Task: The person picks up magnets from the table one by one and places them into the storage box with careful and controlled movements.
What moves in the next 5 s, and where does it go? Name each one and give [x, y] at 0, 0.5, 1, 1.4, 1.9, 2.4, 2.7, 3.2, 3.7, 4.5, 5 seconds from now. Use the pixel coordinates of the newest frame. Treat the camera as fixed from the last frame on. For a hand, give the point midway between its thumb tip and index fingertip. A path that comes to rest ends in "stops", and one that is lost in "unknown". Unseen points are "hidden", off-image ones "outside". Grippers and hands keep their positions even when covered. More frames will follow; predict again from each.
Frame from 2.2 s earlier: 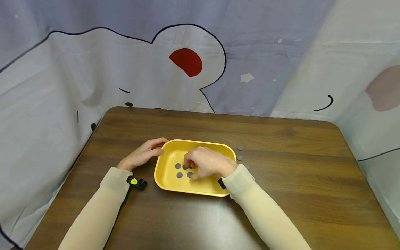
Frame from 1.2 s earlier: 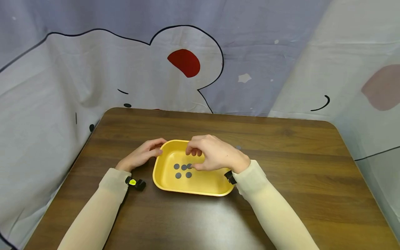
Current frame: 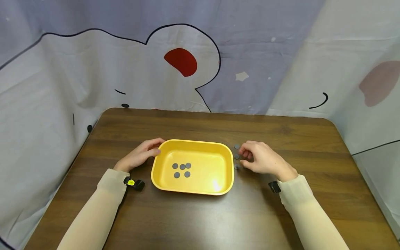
gray round magnet: hidden [244, 165] [245, 166] [243, 162] [226, 150] [203, 148] [191, 150] [181, 156] [181, 160] stops
right hand: [237, 158] [241, 164] [244, 166] [242, 162] [225, 151] [202, 148] [190, 150] [181, 155] [178, 156] [180, 153] [196, 145]

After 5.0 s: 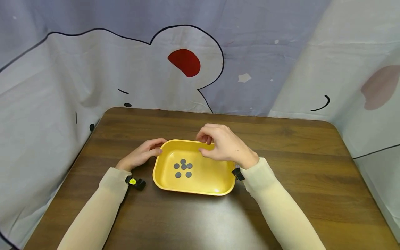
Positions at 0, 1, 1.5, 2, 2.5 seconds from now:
right hand: [198, 145] [236, 162] [236, 167] [236, 167] [239, 164]

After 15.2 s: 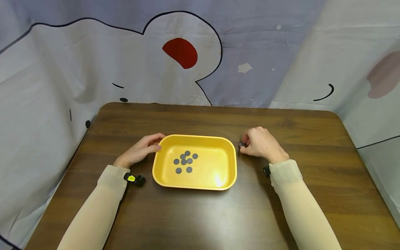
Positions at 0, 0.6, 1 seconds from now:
gray round magnet: [241, 145] [230, 139] [214, 138]
right hand: [240, 146] [229, 140] [216, 139]

